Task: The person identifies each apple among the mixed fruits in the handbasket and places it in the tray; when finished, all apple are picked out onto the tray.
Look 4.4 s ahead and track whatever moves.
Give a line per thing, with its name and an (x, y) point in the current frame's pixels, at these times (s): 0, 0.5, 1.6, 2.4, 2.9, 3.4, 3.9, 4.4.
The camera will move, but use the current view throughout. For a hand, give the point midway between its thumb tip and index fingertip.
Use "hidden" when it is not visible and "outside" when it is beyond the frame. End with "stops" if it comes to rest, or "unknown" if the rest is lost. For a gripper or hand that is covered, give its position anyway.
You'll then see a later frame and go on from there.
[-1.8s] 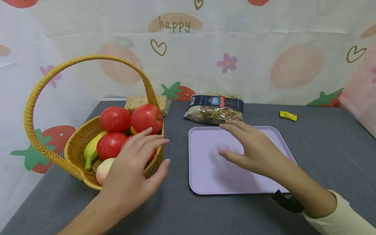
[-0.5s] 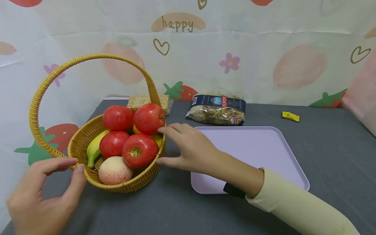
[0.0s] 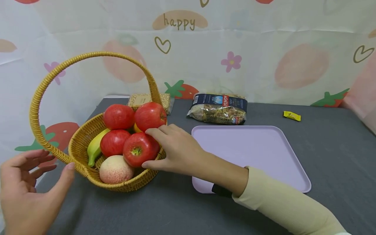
red apple: (140, 149) (138, 150) (139, 148) (181, 128) (204, 127) (207, 129) stops
left hand: (66, 153) (72, 149) (74, 149) unknown
right hand: (145, 148) (138, 152) (137, 145) (177, 125) (199, 123) (203, 124) (202, 125) (175, 119)

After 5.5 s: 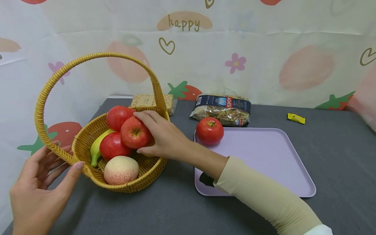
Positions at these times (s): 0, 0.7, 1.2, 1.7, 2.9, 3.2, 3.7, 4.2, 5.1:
red apple: (137, 133) (141, 131) (148, 129) (162, 127) (209, 122) (222, 121) (238, 121) (240, 129) (238, 132)
right hand: (137, 132) (141, 131) (147, 128) (161, 125) (205, 120) (217, 118) (232, 119) (234, 126) (232, 129)

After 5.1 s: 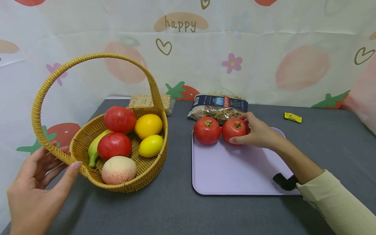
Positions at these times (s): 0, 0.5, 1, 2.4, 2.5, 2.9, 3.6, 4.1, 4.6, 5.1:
red apple: (120, 120) (120, 120) (120, 120) (118, 119) (118, 119) (115, 119) (115, 117) (119, 116) (127, 124) (139, 127)
right hand: (229, 128) (209, 116) (168, 117) (122, 117) (122, 120) (116, 120) (117, 119) (122, 120) (129, 129) (141, 132)

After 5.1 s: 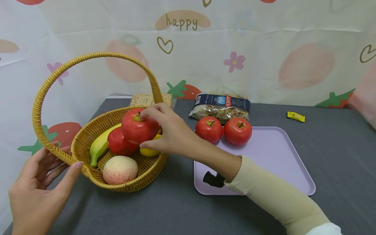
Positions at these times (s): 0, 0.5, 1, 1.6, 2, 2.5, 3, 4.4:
red apple: (140, 127) (156, 125) (177, 125) (199, 126) (222, 124) (245, 121) (261, 119) (265, 131)
right hand: (142, 132) (157, 131) (176, 132) (198, 133) (219, 131) (239, 126) (254, 125) (258, 134)

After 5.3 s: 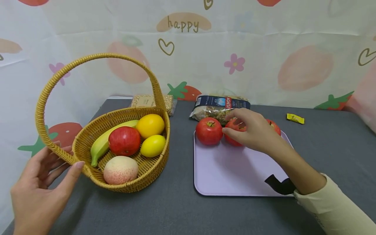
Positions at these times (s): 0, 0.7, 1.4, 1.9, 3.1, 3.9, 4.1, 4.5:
red apple: (125, 141) (125, 141) (122, 141) (121, 141) (120, 140) (129, 140) (133, 141) (143, 141)
right hand: (220, 125) (153, 131) (123, 136) (118, 140) (123, 139) (132, 141) (136, 142) (145, 143)

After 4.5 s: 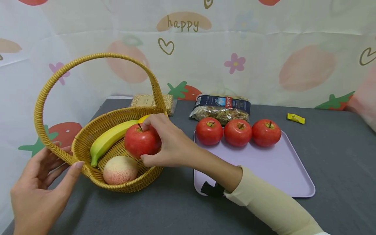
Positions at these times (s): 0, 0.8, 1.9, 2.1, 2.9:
red apple: (143, 141) (164, 144) (205, 149) (209, 152) hidden
right hand: (145, 143) (165, 146) (202, 151) (205, 153) unknown

